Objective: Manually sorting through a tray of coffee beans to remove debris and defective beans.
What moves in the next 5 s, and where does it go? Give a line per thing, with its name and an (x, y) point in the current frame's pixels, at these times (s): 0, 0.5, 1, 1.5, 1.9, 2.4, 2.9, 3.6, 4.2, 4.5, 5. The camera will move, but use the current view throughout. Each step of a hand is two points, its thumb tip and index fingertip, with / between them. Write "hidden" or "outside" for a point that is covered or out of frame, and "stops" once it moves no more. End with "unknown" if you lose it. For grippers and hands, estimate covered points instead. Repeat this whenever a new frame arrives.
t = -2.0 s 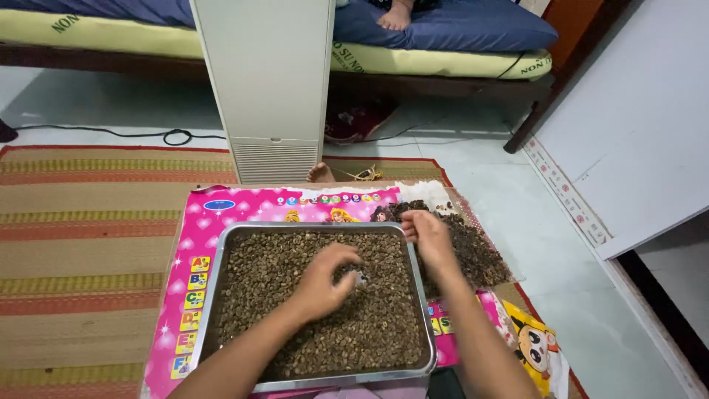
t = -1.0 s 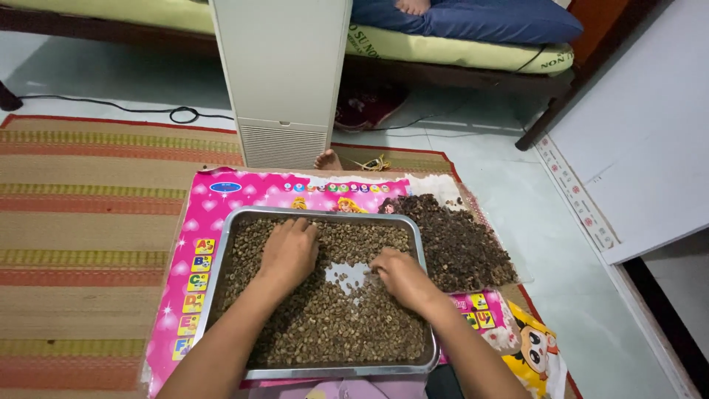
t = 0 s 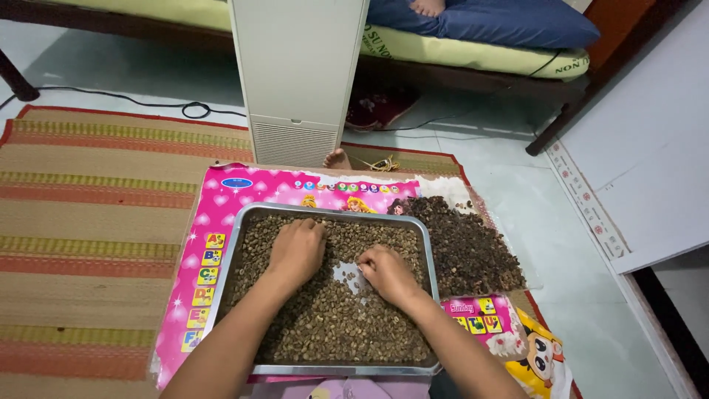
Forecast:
left hand: (320, 240)/(319, 236) (317, 239)/(318, 234) (325, 279)/(319, 276) (319, 259)/(309, 253) (333, 279)/(328, 283) (315, 226)/(313, 225) (317, 237)/(319, 240) (317, 273)/(308, 274) (314, 220)/(324, 226) (308, 206)/(334, 218) (346, 247)/(371, 232)
right hand: (364, 269)/(361, 264) (359, 266)/(359, 267) (344, 286)/(342, 280) (346, 283)/(350, 280) (366, 254)/(364, 254) (347, 270)/(345, 266) (358, 249)/(353, 250) (370, 243)/(363, 245) (350, 267)/(354, 268) (345, 248)/(338, 247) (350, 238)/(341, 244)

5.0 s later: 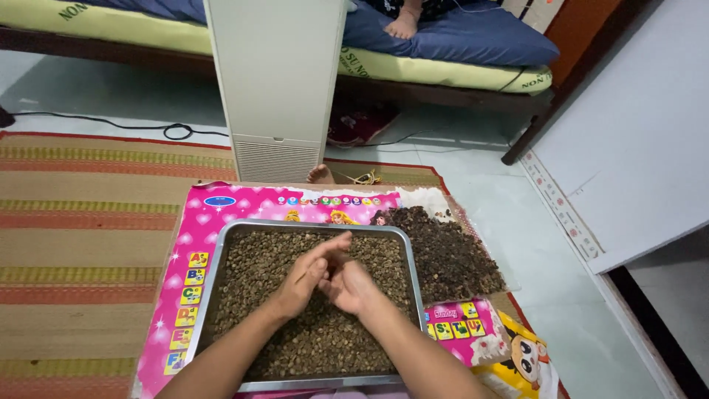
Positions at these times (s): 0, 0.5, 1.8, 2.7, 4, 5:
left hand: (328, 256)/(352, 241) (313, 233)/(332, 232) (243, 215)/(264, 210) (266, 217)/(287, 218) (302, 270)/(302, 272) (313, 272)/(312, 275)
right hand: (334, 249)/(325, 255) (417, 248)/(414, 241) (350, 271)/(347, 264) (344, 261)/(349, 265) (350, 246)/(347, 246) (341, 257)/(340, 248)

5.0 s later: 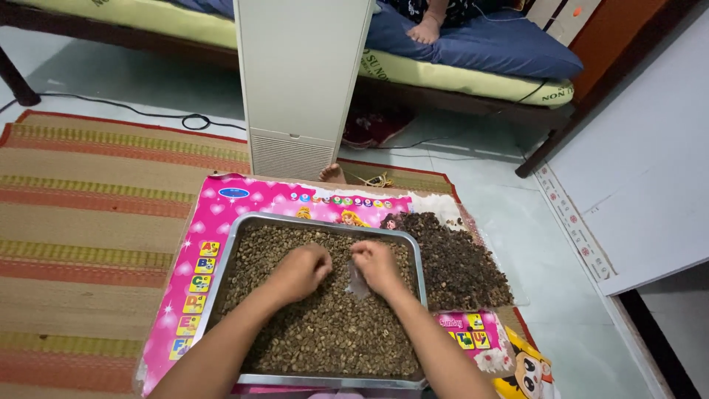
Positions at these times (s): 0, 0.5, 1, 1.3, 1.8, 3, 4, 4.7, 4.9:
left hand: (323, 271)/(322, 274) (310, 232)/(318, 234) (323, 275)/(318, 274) (323, 272)/(320, 269) (320, 275)/(319, 272) (325, 280)/(327, 277) (309, 236)/(313, 238) (315, 234)/(322, 244) (316, 236)/(326, 245)
right hand: (352, 258)/(351, 249) (367, 243)/(363, 243) (352, 275)/(347, 267) (345, 278)/(340, 273) (350, 272)/(342, 266) (370, 246)/(359, 239) (351, 267)/(350, 264) (354, 250)/(350, 252) (348, 267)/(344, 260)

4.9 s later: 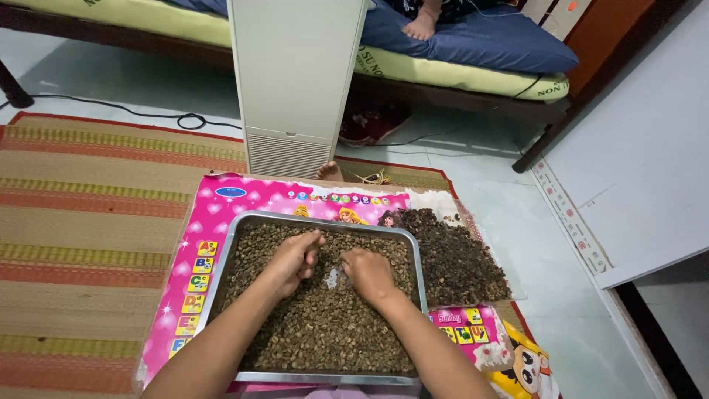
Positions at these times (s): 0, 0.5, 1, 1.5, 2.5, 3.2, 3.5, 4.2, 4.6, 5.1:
left hand: (315, 235)/(325, 244) (302, 219)/(317, 232) (302, 225)/(332, 236) (347, 299)/(351, 283) (322, 262)/(324, 255) (321, 254)/(323, 252) (320, 255)/(323, 252) (351, 306)/(349, 297) (326, 267)/(329, 266) (316, 252)/(319, 252)
right hand: (347, 266)/(344, 258) (348, 254)/(344, 258) (328, 256)/(320, 260) (443, 261)/(440, 252) (348, 307)/(335, 276) (410, 270)/(402, 254) (376, 252)/(372, 246) (373, 285)/(369, 286) (364, 299)/(359, 294) (360, 291)/(353, 285)

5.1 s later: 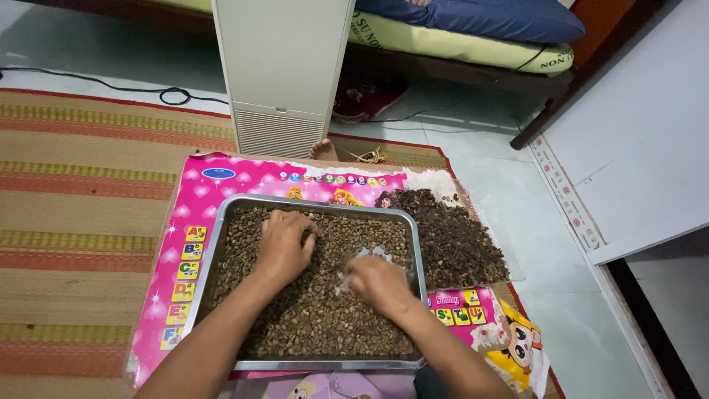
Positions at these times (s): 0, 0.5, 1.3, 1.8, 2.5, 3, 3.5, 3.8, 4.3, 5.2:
left hand: (308, 236)/(311, 235) (299, 233)/(302, 233) (326, 269)/(325, 271) (310, 246)/(314, 245) (305, 245)/(309, 243) (310, 244)/(313, 243) (317, 251)/(316, 247) (323, 250)/(320, 252) (288, 207)/(295, 205) (326, 304)/(321, 303)
right hand: (353, 275)/(347, 269) (337, 277)/(330, 270) (359, 267)/(352, 263) (343, 276)/(345, 279) (346, 235)/(336, 236) (341, 245)/(336, 243) (390, 209)/(382, 217) (386, 218)/(380, 217) (370, 237)/(372, 233) (338, 294)/(340, 293)

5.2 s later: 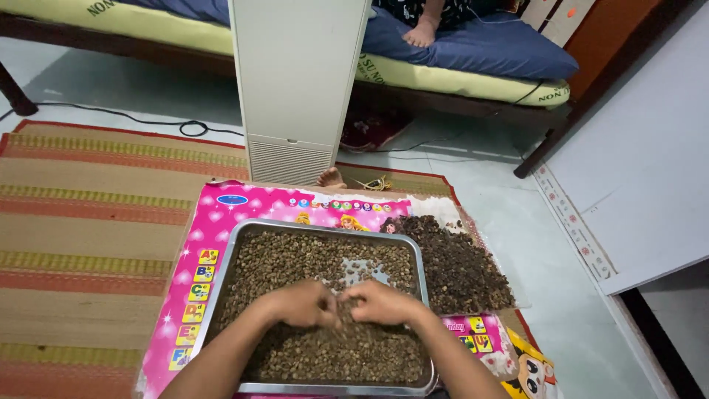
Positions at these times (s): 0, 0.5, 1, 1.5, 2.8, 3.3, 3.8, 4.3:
left hand: (335, 327)/(329, 327) (301, 268)/(301, 266) (311, 275)/(311, 276) (301, 266)/(299, 266) (323, 288)/(315, 286) (314, 248)/(314, 254) (322, 277)/(325, 276) (318, 273)/(318, 272)
right hand: (346, 319)/(347, 318) (346, 279)/(338, 275) (347, 284)/(340, 277) (323, 307)/(315, 292) (345, 286)/(350, 281) (353, 262)/(344, 259) (341, 281)/(343, 278) (345, 276)/(335, 264)

